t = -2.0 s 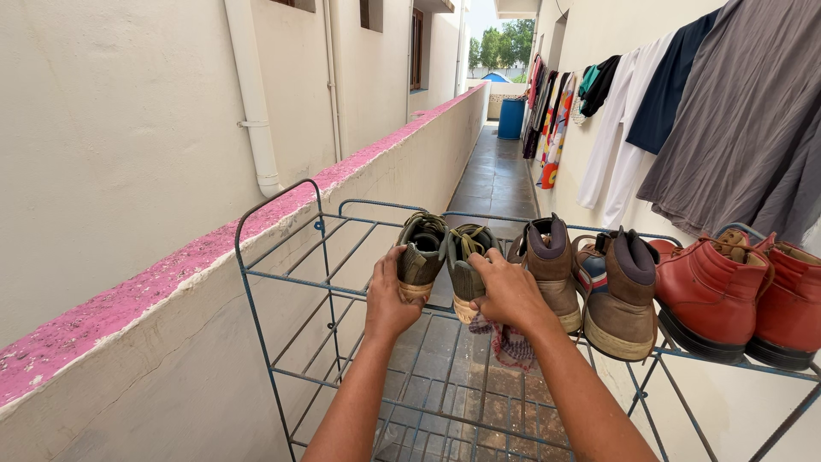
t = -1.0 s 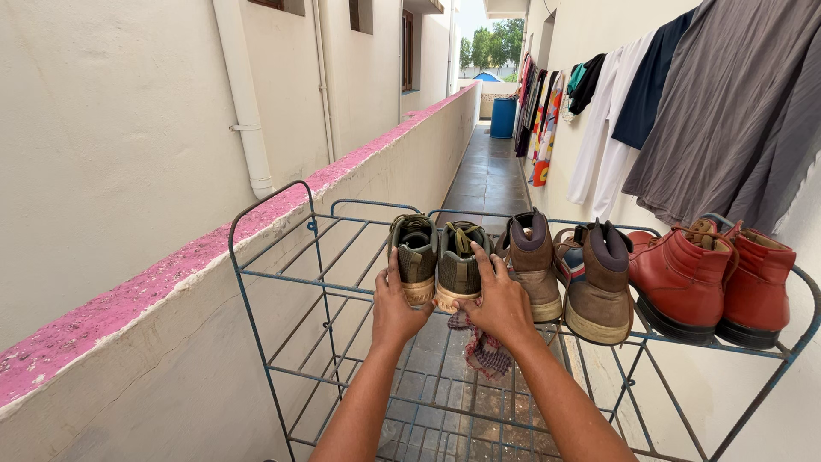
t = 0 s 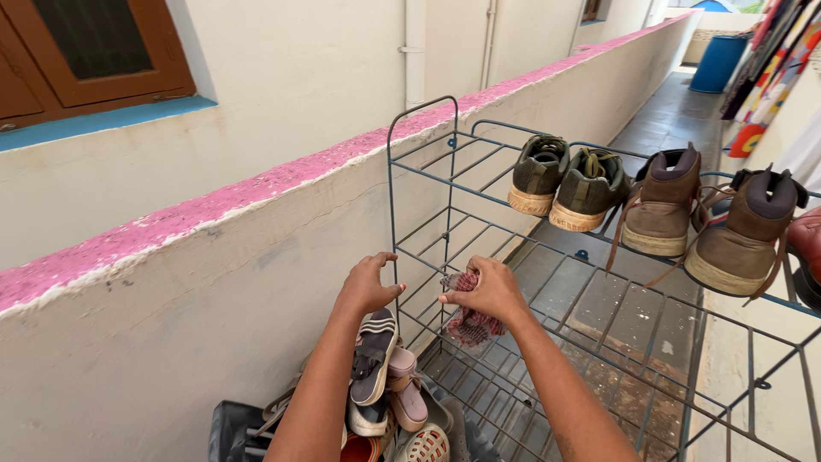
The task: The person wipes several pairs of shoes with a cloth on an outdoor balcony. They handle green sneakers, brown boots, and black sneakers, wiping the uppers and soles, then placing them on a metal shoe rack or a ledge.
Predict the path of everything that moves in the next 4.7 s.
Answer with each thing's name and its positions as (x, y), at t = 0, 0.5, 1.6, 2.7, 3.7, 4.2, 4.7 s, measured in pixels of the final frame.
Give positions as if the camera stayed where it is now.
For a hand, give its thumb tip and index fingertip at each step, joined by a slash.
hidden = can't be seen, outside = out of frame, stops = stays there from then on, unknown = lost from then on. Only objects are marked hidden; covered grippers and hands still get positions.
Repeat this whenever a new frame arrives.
red checkered cloth: (471, 318) (397, 374) outside (275, 461) (316, 453) (291, 460) (299, 457)
black sneaker with white sole: hidden (331, 436) (331, 436) (340, 439) (297, 388) (302, 401) (306, 405)
left hand: (403, 290)/(393, 258) (373, 396)/(352, 336) outside outside outside/(308, 435) outside/(289, 439) outside/(296, 436)
right hand: (445, 299)/(475, 283) (398, 343)/(402, 328) outside (336, 425)/(344, 421) (331, 446)/(331, 425) outside outside

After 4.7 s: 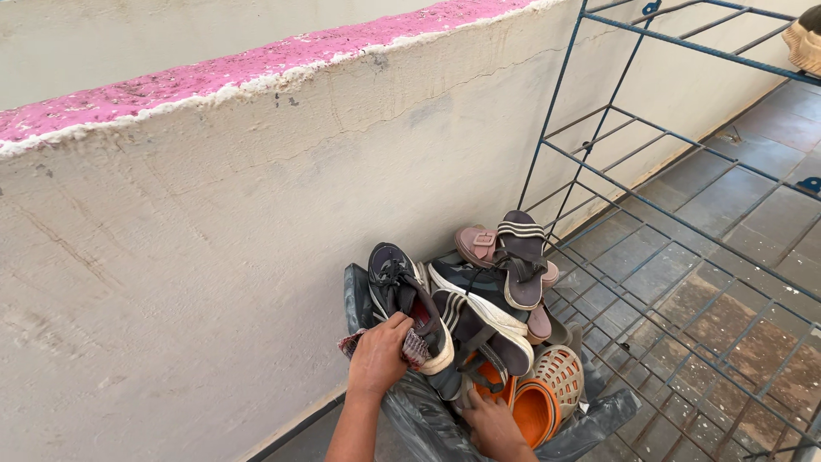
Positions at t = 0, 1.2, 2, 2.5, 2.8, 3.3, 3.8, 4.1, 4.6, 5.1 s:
red checkered cloth: (412, 345) (410, 350) (408, 351) (406, 350) (410, 354) (413, 360) (364, 199) (367, 112) (387, 74) (393, 72)
black sneaker with white sole: (408, 302) (411, 311) (413, 313) (411, 315) (413, 323) (420, 314) (366, 119) (360, 40) (377, 18) (388, 23)
black sneaker with white sole: (475, 290) (475, 290) (470, 285) (477, 336) (520, 363) (665, 405) (675, 141) (578, 12) outside outside
left hand: (401, 357)/(411, 325) (400, 369)/(411, 329) (404, 370)/(407, 330) (404, 375)/(404, 327) (403, 367)/(409, 329) (383, 367)/(417, 328) (328, 205)/(369, 159) (337, 118)/(364, 76) (364, 80)/(383, 43) (364, 81)/(388, 44)
right hand: (475, 436)/(466, 416) (434, 380)/(430, 345) (495, 306)/(524, 288) (468, 342)/(486, 315) (514, 339)/(522, 319) (631, 315)/(660, 302) (642, 153)/(677, 141) (565, 50)/(593, 46) (457, 9)/outside (451, 24)/outside

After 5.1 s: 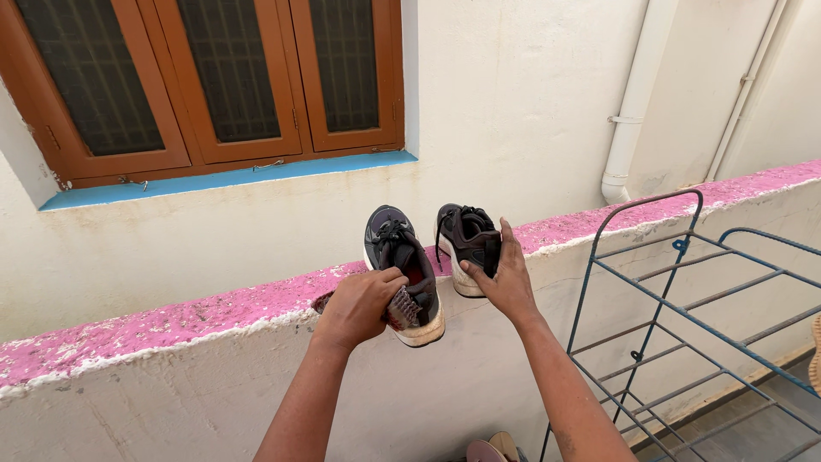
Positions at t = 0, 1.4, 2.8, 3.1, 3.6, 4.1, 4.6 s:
red checkered cloth: (402, 308) (376, 287) (450, 301) (467, 386) (570, 424) (689, 421) (735, 413)
black sneaker with white sole: (403, 269) (383, 239) (437, 333) (482, 352) (564, 394) (608, 434) (629, 458)
left hand: (376, 313)/(400, 286) (359, 241)/(362, 223) (406, 368)/(395, 351) (438, 392)/(429, 377) (523, 429)/(512, 411) (573, 452)/(559, 436) outside/(582, 456)
right hand: (461, 264)/(504, 219) (418, 270)/(426, 237) (447, 344)/(462, 311) (472, 414)/(483, 383) (588, 452)/(603, 415) (698, 450)/(702, 418) (744, 445)/(759, 417)

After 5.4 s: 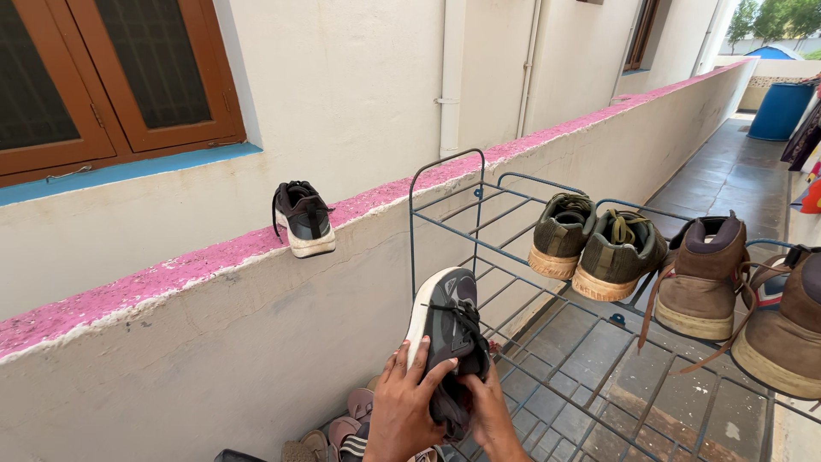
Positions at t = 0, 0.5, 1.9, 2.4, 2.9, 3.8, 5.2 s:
red checkered cloth: (493, 349) (473, 434) (381, 366) (383, 381) (380, 370) (396, 336) (408, 322)
black sneaker with white sole: (449, 340) (435, 348) (385, 335) (381, 328) (388, 324) (403, 323) (408, 375)
left hand: (447, 415)/(447, 355) (401, 373)/(401, 350) (374, 363)/(359, 334) (367, 354)/(353, 324) (366, 347)/(360, 325) (384, 359)/(381, 334) (383, 362)/(413, 347)
right hand: (464, 371)/(467, 353) (462, 375)/(465, 353) (408, 386)/(399, 382) (404, 385)/(398, 378) (397, 392)/(383, 373) (400, 367)/(402, 339) (407, 341)/(411, 331)

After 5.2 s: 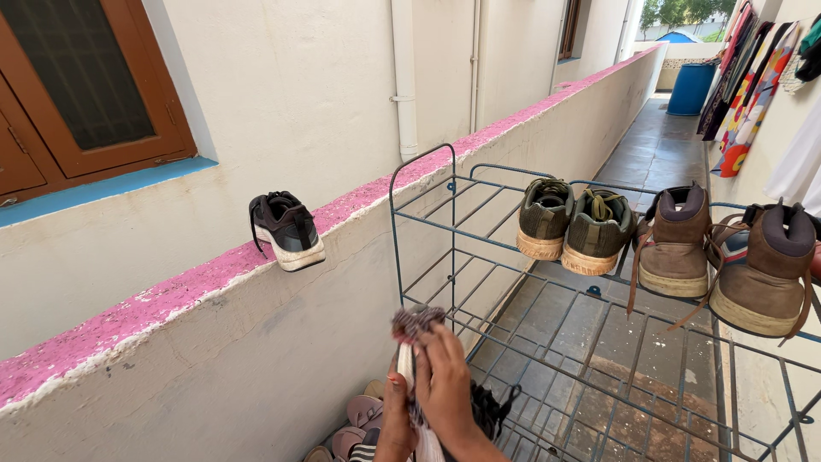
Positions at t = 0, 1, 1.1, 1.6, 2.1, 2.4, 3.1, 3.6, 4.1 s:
red checkered cloth: (416, 325) (442, 347) (445, 355) (412, 366) (420, 344) (426, 383) (415, 315) (415, 329) (422, 344)
black sneaker with white sole: (417, 379) (435, 395) (434, 394) (430, 427) (419, 404) (402, 393) (423, 391) (422, 388) (430, 389)
left hand: (392, 370)/(417, 349) (405, 371)/(411, 350) (401, 366)/(405, 352) (402, 355)/(392, 349) (376, 345)/(394, 343) (357, 341)/(394, 346) (386, 340)/(410, 344) (384, 333)/(421, 337) (394, 337)/(424, 344)
right hand: (419, 345)/(420, 334) (445, 314)/(448, 312) (444, 316)/(447, 321) (420, 333)/(408, 320) (427, 321)/(414, 307) (426, 367)/(415, 358) (430, 331)/(425, 316) (434, 344)/(429, 330) (443, 360)/(435, 346)

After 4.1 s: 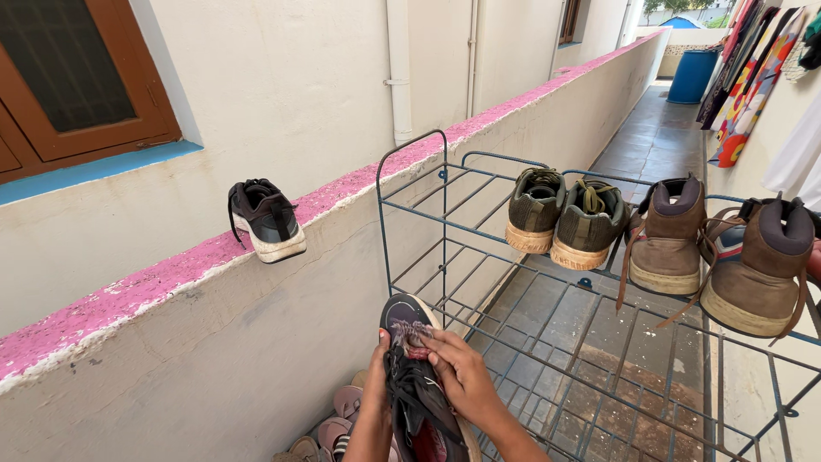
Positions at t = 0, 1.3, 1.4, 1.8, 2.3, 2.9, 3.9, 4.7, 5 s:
red checkered cloth: (410, 339) (475, 327) (469, 332) (433, 335) (426, 322) (414, 328) (429, 319) (440, 358) (421, 314)
black sneaker with white sole: (419, 382) (428, 356) (424, 358) (433, 368) (429, 367) (424, 366) (427, 362) (408, 373) (423, 376)
left hand: (383, 330)/(414, 337) (406, 359)/(399, 338) (405, 358)/(393, 338) (405, 346)/(398, 330) (410, 345)/(403, 326) (400, 343)/(394, 328) (399, 343)/(400, 327) (399, 339)/(394, 344) (409, 343)/(408, 350)
right hand: (432, 355)/(424, 341) (462, 344)/(460, 335) (457, 349)/(458, 342) (432, 316)/(456, 283) (435, 317)/(439, 300) (427, 334)/(425, 321) (434, 346)/(429, 331) (442, 342)/(442, 333) (432, 332)/(427, 315)

